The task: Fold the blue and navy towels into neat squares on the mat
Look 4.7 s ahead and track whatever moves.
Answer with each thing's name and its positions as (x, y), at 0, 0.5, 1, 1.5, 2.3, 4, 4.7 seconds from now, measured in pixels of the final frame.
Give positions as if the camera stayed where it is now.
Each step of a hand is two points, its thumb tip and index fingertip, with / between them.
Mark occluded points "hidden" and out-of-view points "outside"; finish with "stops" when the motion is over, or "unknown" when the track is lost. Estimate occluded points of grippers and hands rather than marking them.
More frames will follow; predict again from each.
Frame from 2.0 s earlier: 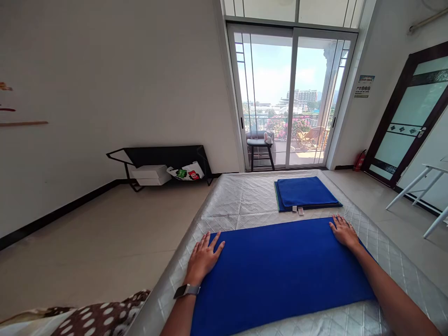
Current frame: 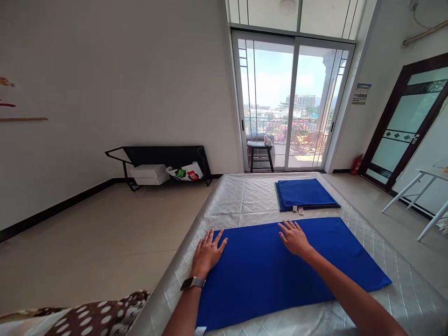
right hand: (282, 231)/(279, 222) (310, 226)/(310, 217) (329, 221)/(329, 214) (275, 233)/(277, 222) (291, 240)/(291, 226) (351, 262)/(347, 248) (294, 274)/(296, 252)

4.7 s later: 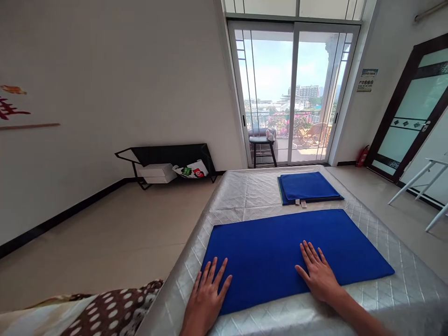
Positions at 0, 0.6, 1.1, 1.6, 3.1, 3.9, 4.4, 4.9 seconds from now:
left hand: (227, 280)/(225, 260) (220, 282)/(219, 261) (263, 233)/(258, 223) (230, 228)/(228, 219) (235, 228)/(233, 219) stops
right hand: (297, 264)/(299, 244) (363, 261)/(359, 248) (368, 266)/(358, 254) (368, 262)/(360, 252) (335, 213)/(339, 208) (288, 222)/(289, 213) (334, 214)/(335, 207) (292, 219)/(294, 209)

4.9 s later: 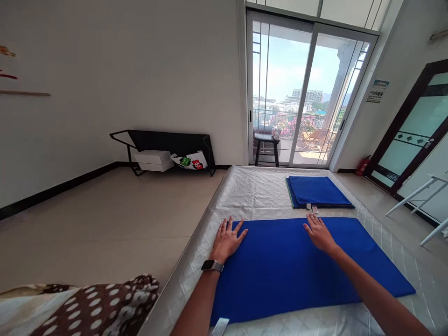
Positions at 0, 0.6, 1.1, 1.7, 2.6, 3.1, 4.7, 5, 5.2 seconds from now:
blue towel with white tag: (305, 263) (305, 263) (305, 263) (305, 263) (305, 263) (305, 263) (310, 254) (311, 248) (313, 252)
left hand: (245, 230)/(241, 219) (242, 233)/(239, 219) (242, 232)/(239, 219) (241, 233)/(239, 220) (231, 278)/(228, 258) (226, 279)/(224, 257) unknown
right hand: (304, 224)/(305, 214) (338, 228)/(340, 221) (331, 228)/(330, 218) (349, 244)/(351, 233) (368, 245)/(368, 235) (369, 246)/(367, 235) (406, 284)/(404, 289) (411, 281)/(407, 288) (401, 277)/(396, 282)

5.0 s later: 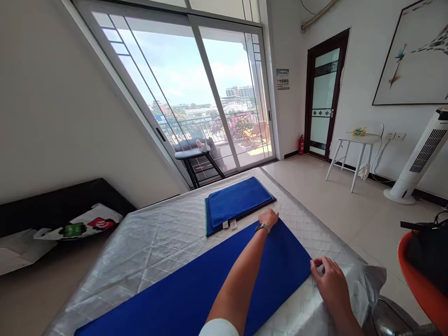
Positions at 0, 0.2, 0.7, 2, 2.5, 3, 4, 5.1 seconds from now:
blue towel with white tag: (217, 285) (209, 295) (176, 332) outside outside outside (218, 294) (192, 321)
left hand: (279, 213)/(275, 212) (272, 212)/(269, 216) (148, 260)/(151, 265) outside outside unknown
right hand: (311, 259)/(312, 266) (292, 271)/(292, 276) outside outside (47, 286)/(53, 281) (111, 241)/(146, 224) (238, 176)/(248, 173) (220, 281)/(219, 284)

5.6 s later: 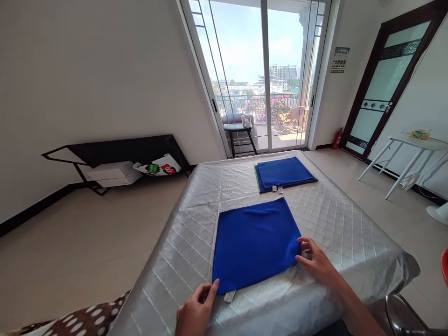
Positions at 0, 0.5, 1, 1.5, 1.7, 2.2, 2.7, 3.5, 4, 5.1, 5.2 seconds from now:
left hand: (217, 278)/(215, 291) (216, 278)/(213, 292) (214, 286)/(213, 299) (216, 292)/(213, 303) (216, 294)/(214, 306) (229, 218)/(229, 215) (228, 222)/(228, 213) (221, 214)/(222, 214) (225, 212)/(228, 208) (255, 211)/(248, 204) (274, 209)/(269, 203)
right hand: (294, 254)/(295, 241) (300, 260)/(296, 246) (311, 261)/(302, 257) (293, 255)/(289, 236) (291, 259)/(289, 240) (271, 208)/(272, 199) (277, 206)/(278, 197) (286, 199)/(282, 197) (285, 200)/(282, 195) (277, 206)/(279, 197) (278, 207)/(279, 197)

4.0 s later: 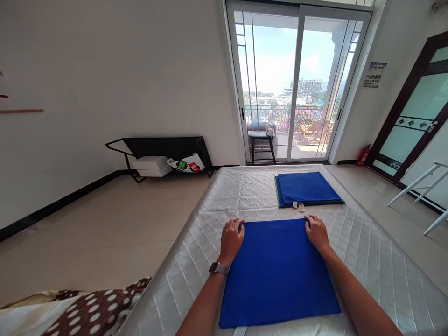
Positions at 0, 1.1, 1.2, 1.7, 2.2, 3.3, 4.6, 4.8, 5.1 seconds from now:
left hand: (242, 223)/(245, 220) (273, 228)/(266, 218) (294, 230)/(288, 220) (260, 229)/(253, 220) (249, 232)/(242, 222) (254, 250)/(251, 234) (252, 247)/(247, 232) (250, 254)/(249, 242) (251, 248)/(248, 233)
right hand: (307, 221)/(303, 215) (297, 227)/(300, 216) (298, 228)/(299, 216) (297, 227)/(299, 216) (298, 227)/(298, 216) (297, 228)/(298, 217) stops

